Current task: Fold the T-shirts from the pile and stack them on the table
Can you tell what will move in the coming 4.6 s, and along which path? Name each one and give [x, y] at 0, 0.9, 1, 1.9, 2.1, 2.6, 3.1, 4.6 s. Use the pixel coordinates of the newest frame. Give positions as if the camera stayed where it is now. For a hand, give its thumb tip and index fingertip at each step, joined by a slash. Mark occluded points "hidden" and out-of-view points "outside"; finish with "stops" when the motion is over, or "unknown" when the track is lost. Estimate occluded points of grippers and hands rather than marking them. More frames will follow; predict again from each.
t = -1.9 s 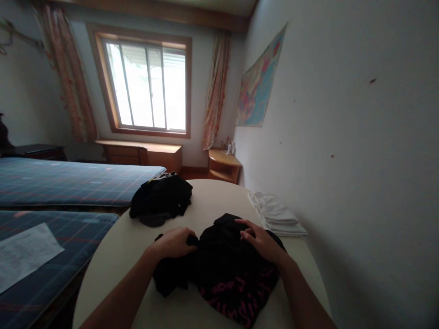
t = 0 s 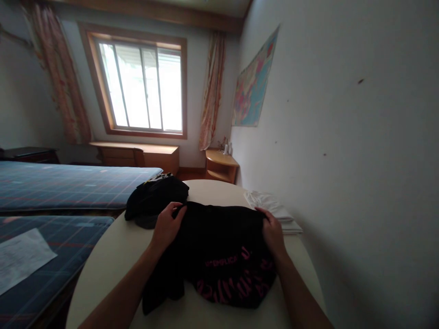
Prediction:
black T-shirt with pink lettering: [216, 251] [213, 299] [210, 301] [217, 277] [224, 265] [233, 243] [238, 242] [217, 241]
left hand: [185, 206]/[184, 207] [190, 268]/[197, 269] [192, 261]/[196, 264] [167, 241]/[175, 236] [169, 200]/[174, 198] [189, 236]/[190, 224] [207, 249]/[214, 237] [177, 228]/[176, 210]
right hand: [264, 219]/[256, 209] [245, 273]/[246, 279] [253, 284]/[256, 296] [256, 279]/[250, 267] [255, 229]/[254, 222] [236, 245]/[241, 231] [251, 241]/[245, 234] [258, 242]/[256, 227]

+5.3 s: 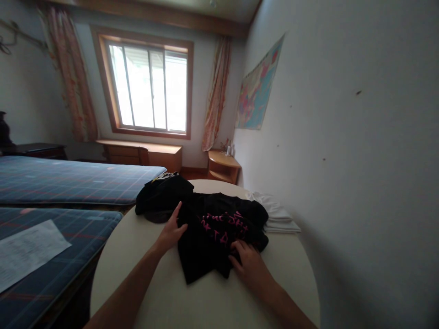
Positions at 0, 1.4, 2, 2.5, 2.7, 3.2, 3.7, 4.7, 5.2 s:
black T-shirt with pink lettering: [218, 230] [219, 223] [220, 225] [224, 226] [224, 225] [224, 226] [222, 224] [223, 262] [219, 261]
left hand: [185, 223]/[181, 202] [199, 236]/[205, 226] [209, 254]/[221, 251] [205, 250]/[213, 234] [201, 240]/[208, 234] [207, 236]/[210, 235] [201, 253]/[214, 244] [197, 258]/[202, 251] [184, 235]/[182, 230]
right hand: [233, 256]/[230, 251] [244, 226]/[241, 222] [253, 222]/[248, 218] [284, 220]/[280, 218] [281, 222]/[278, 218] [238, 235]/[235, 225] [259, 222]/[256, 218] [270, 310]/[271, 313] [268, 298]/[261, 290]

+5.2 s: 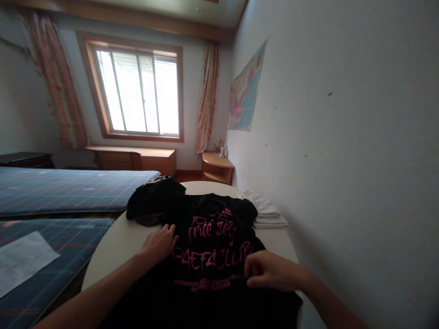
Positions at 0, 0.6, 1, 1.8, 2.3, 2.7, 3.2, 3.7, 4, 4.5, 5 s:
black T-shirt with pink lettering: [209, 259] [198, 253] [200, 255] [205, 259] [201, 260] [198, 254] [198, 235] [200, 242] stops
left hand: [176, 236]/[174, 231] [153, 207]/[158, 206] [184, 232]/[188, 227] [186, 263]/[188, 266] [186, 207]/[188, 203] [181, 198]/[184, 198] [159, 170]/[154, 168] [192, 212]/[193, 202] [192, 228]/[193, 220] [195, 218]/[197, 211] [200, 232]/[203, 224]
right hand: [253, 289]/[248, 282] [255, 257]/[248, 257] [245, 281]/[241, 273] [251, 289]/[244, 285] [245, 211]/[244, 209] [246, 206]/[245, 205] [261, 175]/[257, 172] [233, 206]/[233, 204] [218, 229]/[220, 221] [222, 219]/[224, 212] [219, 225]/[221, 217]

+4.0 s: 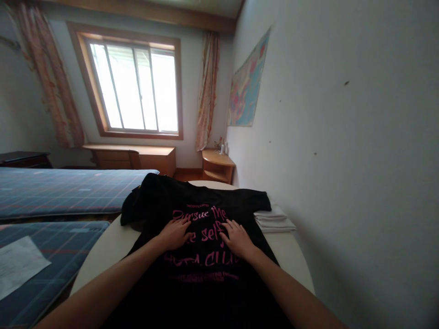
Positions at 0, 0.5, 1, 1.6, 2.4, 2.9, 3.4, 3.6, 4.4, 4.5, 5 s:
black T-shirt with pink lettering: [200, 253] [200, 247] [201, 251] [196, 255] [195, 262] [198, 254] stops
left hand: [192, 233]/[192, 223] [195, 221]/[197, 213] [201, 238]/[203, 229] outside/[236, 326] outside/[243, 307] [215, 235]/[213, 220] [217, 234]/[215, 220] [214, 229]/[211, 216] [213, 228]/[210, 215] [214, 229]/[211, 217] [214, 230]/[212, 219]
right hand: [220, 234]/[222, 224] [224, 223]/[226, 215] [221, 230]/[223, 220] [218, 245]/[216, 235] [218, 260]/[216, 245] [259, 205]/[264, 199] [266, 200]/[263, 196] [270, 199]/[266, 194] [227, 220]/[224, 212] [226, 216]/[224, 214] [233, 205]/[234, 200]

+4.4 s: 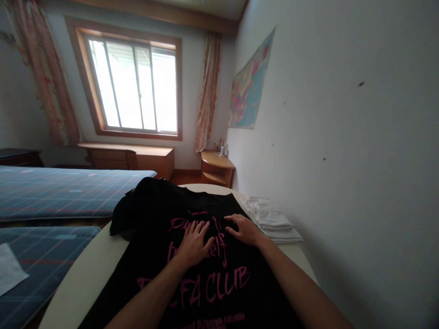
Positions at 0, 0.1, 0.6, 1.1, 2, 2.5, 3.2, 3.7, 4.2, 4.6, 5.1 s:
black T-shirt with pink lettering: [195, 265] [195, 265] [194, 264] [195, 262] [196, 262] [191, 261] [191, 262] [181, 262] [181, 261] [177, 252] [176, 245]
left hand: [213, 238]/[209, 223] [213, 239]/[210, 225] [213, 241]/[211, 228] [208, 218]/[206, 209] [226, 228]/[226, 218] [225, 212]/[226, 207] [213, 212]/[216, 205] [199, 219]/[203, 205] [204, 221]/[203, 213] [203, 224]/[205, 214] [203, 225]/[207, 214]
right hand: [227, 230]/[224, 220] [227, 225]/[224, 222] [234, 212]/[235, 206] [239, 208]/[238, 204] [244, 220]/[241, 211] [230, 239]/[221, 225] [237, 245]/[235, 238] [209, 290]/[206, 270] [222, 233]/[218, 233] [219, 203]/[219, 199] [214, 195]/[213, 192]

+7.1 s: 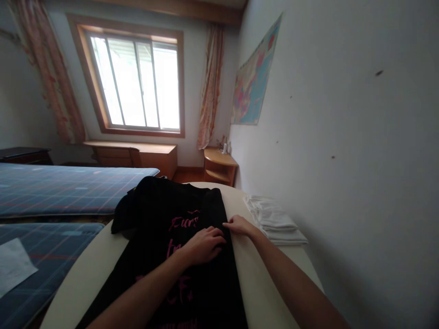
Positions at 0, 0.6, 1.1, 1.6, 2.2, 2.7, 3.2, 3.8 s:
black T-shirt with pink lettering: [178, 256] [184, 259] [205, 258] [206, 272] [207, 295] [206, 288] [208, 283] [208, 284]
left hand: [219, 247]/[226, 244] [245, 295]/[243, 293] [272, 303]/[276, 300] outside outside outside outside outside
right hand: [223, 224]/[229, 231] [228, 225]/[230, 225] [249, 227]/[250, 218] [243, 287]/[248, 290] outside [266, 300]/[258, 289] [236, 273]/[232, 260] [236, 262]/[235, 258]

